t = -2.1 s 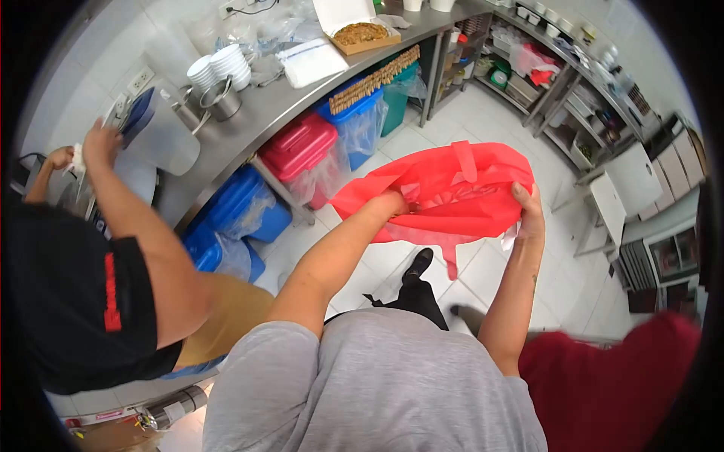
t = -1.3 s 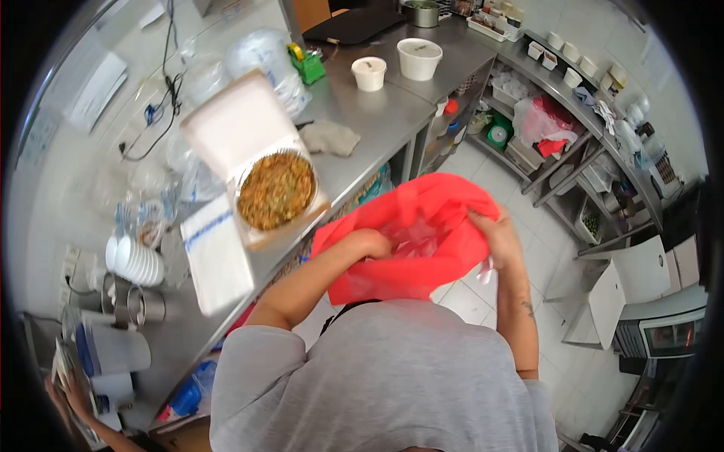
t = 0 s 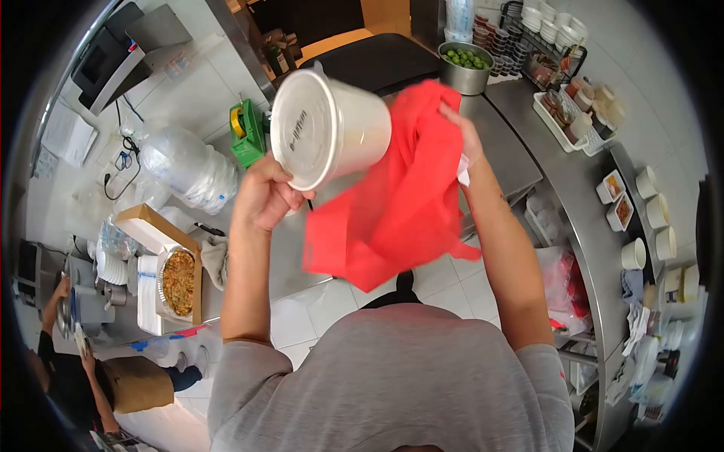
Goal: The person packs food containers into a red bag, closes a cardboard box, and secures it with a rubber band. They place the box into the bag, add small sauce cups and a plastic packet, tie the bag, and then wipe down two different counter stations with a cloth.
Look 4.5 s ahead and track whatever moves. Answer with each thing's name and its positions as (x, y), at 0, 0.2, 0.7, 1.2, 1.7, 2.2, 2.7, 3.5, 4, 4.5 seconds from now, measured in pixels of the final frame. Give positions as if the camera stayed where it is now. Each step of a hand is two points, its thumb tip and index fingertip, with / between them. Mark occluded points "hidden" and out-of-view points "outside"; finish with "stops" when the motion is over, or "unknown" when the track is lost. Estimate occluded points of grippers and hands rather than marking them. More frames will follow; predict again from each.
red tote bag: (402, 198) (370, 185) (397, 155) (394, 153) (428, 153) (423, 168) (422, 165) (407, 166) (432, 180) (430, 155)
large white lidded tub: (328, 129) (358, 100) (385, 188) (369, 159) (385, 170) (388, 174) (395, 166) (470, 105) stops
small white lidded tub: (276, 190) (276, 190) (276, 190) (276, 190) (276, 190) (276, 190) (276, 190) (280, 194) (426, 137) (435, 165)
small white paper slip: (464, 171) (440, 140) (411, 160) (486, 173) (520, 168) (509, 186) hidden hidden (518, 181) (520, 160)
left hand: (286, 173)/(308, 150) (312, 137)/(328, 112) (369, 158)/(375, 149) (335, 136)/(338, 135) (369, 142)/(383, 133) (371, 147)/(379, 145) (385, 132)/(403, 128) (258, 197)/(263, 193) (411, 121)/(413, 103) (438, 152)/(436, 146)
right hand: (440, 105)/(418, 102) (416, 77)/(397, 78) (365, 126)/(350, 114) (468, 135)/(453, 101) (484, 113)/(472, 110) (485, 132)/(480, 131) (484, 128)/(477, 136) (477, 150)/(471, 147) (494, 134)/(497, 135) (496, 120)/(499, 118)

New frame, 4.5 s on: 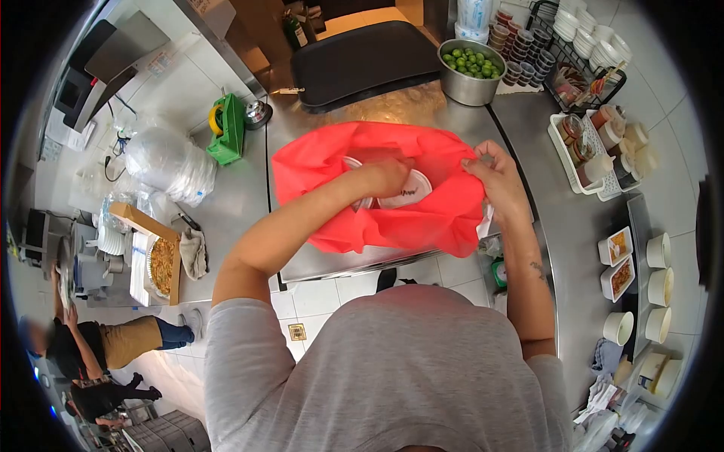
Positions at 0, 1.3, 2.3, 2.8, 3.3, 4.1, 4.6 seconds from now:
red tote bag: (379, 192) (463, 141) stops
small white lidded tub: (405, 189) (498, 150) stops
brown cardboard food box: (159, 260) (159, 260) (159, 260) (164, 261) (166, 265) (228, 260) (263, 238)
small white paper slip: (485, 220) (547, 213) (379, 245) (207, 294) (191, 286) (252, 249) (317, 214)
left hand: (400, 181)/(403, 171) (440, 166)/(463, 146) (381, 234)/(383, 239) (139, 253)/(140, 251) (146, 273)/(148, 272) (194, 285)/(197, 284) (200, 212)/(194, 205)
right hand: (465, 162)/(471, 159) (547, 156)/(542, 153) (375, 204)/(374, 210) (179, 272)/(184, 276) (171, 268)/(180, 271) (249, 253)/(258, 253) (275, 191)/(288, 179)

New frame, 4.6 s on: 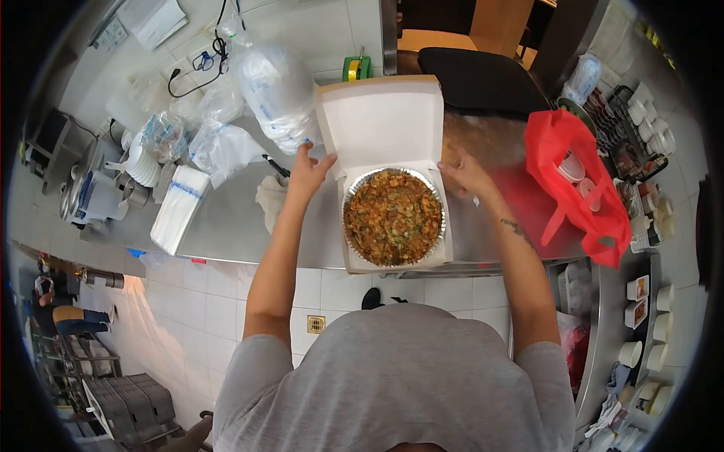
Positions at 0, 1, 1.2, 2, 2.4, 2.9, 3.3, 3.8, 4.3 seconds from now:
small white paper slip: (475, 201) hidden hidden (463, 287) (467, 293) (439, 223) (406, 155) (383, 134) (360, 123)
left hand: (328, 157)/(314, 148) (356, 217)/(343, 196) (354, 249)/(347, 253) (347, 247)/(343, 250) (354, 255)/(346, 252) (350, 233)/(342, 219) (402, 163)/(405, 167) (368, 116)/(361, 118) (347, 100)/(342, 105)
right hand: (442, 166)/(447, 160) (435, 197)/(442, 194) (445, 232)/(448, 240) (452, 239)/(440, 249) (444, 247)/(446, 249) (438, 228)/(443, 212) (424, 106)/(414, 119) (384, 111)/(377, 117) (355, 93)/(348, 101)

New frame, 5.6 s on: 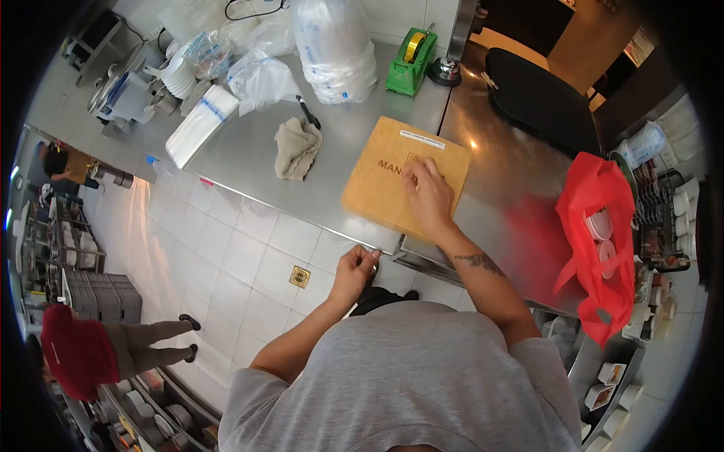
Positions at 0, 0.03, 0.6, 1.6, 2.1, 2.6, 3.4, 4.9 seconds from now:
brown cardboard food box: (406, 179) (406, 179) (385, 217) (397, 200) (412, 180) (413, 174) stops
left hand: (377, 251)/(371, 264) (378, 251)/(371, 264) (370, 260)/(370, 265) (362, 219)/(372, 203) (393, 177)/(374, 197) (434, 170)/(416, 161) (646, 224)/(647, 221) (673, 266)/(674, 264)
right hand: (410, 178)/(411, 172) (413, 172)/(414, 167) (401, 176)/(411, 175) (448, 171)/(447, 168) (675, 268)/(673, 265) (679, 259)/(679, 265) (695, 269)/(692, 272) unknown

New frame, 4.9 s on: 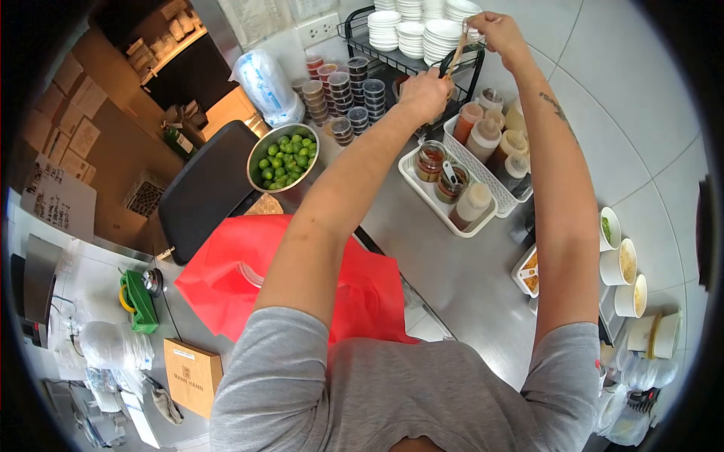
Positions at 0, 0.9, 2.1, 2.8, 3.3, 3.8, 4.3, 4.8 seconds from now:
brown cardboard food box: (192, 376) (192, 376) (192, 376) (195, 379) (212, 409) (219, 412) (225, 416) (225, 418)
thin red rubber band: hidden hidden (222, 338) (197, 415) (210, 433) (220, 437) (226, 440) (226, 439)
stick holding rubber bands: (455, 59) (444, 83) hidden hidden hidden hidden hidden hidden
left hand: (445, 95)/(446, 89) (415, 33)/(418, 42) (218, 350)/(213, 361) (166, 405)/(173, 401) (194, 439)/(200, 439) (199, 438)/(216, 443) (199, 439)/(206, 435) (201, 441)/(208, 431)
right hand: (467, 21)/(467, 24) (464, 18)/(463, 24) (242, 311)/(252, 317) (197, 400)/(206, 403) (224, 429)/(231, 426) (236, 433)/(244, 426) (245, 443)/(254, 434) (241, 433)/(257, 427)

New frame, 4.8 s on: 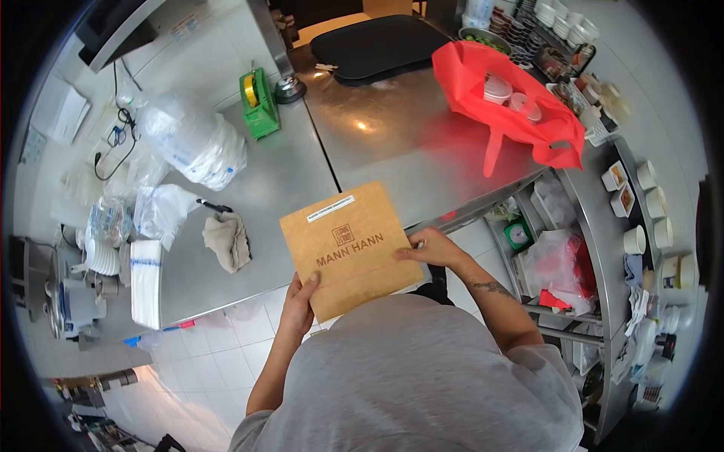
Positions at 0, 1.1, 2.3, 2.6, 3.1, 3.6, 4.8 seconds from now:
brown cardboard food box: (351, 249) (359, 184) stops
left hand: (310, 272)/(319, 263) (508, 171)/(508, 171) (521, 218)/(516, 218) (522, 215)/(518, 214) (521, 194)/(515, 185) (514, 183)/(509, 182) (520, 192)/(519, 183)
right hand: (397, 255)/(412, 253) (560, 214)/(553, 217) (530, 160)/(527, 163) (544, 184)/(543, 187) (593, 185)/(591, 189) (538, 190)/(535, 185) (504, 181)/(512, 171)

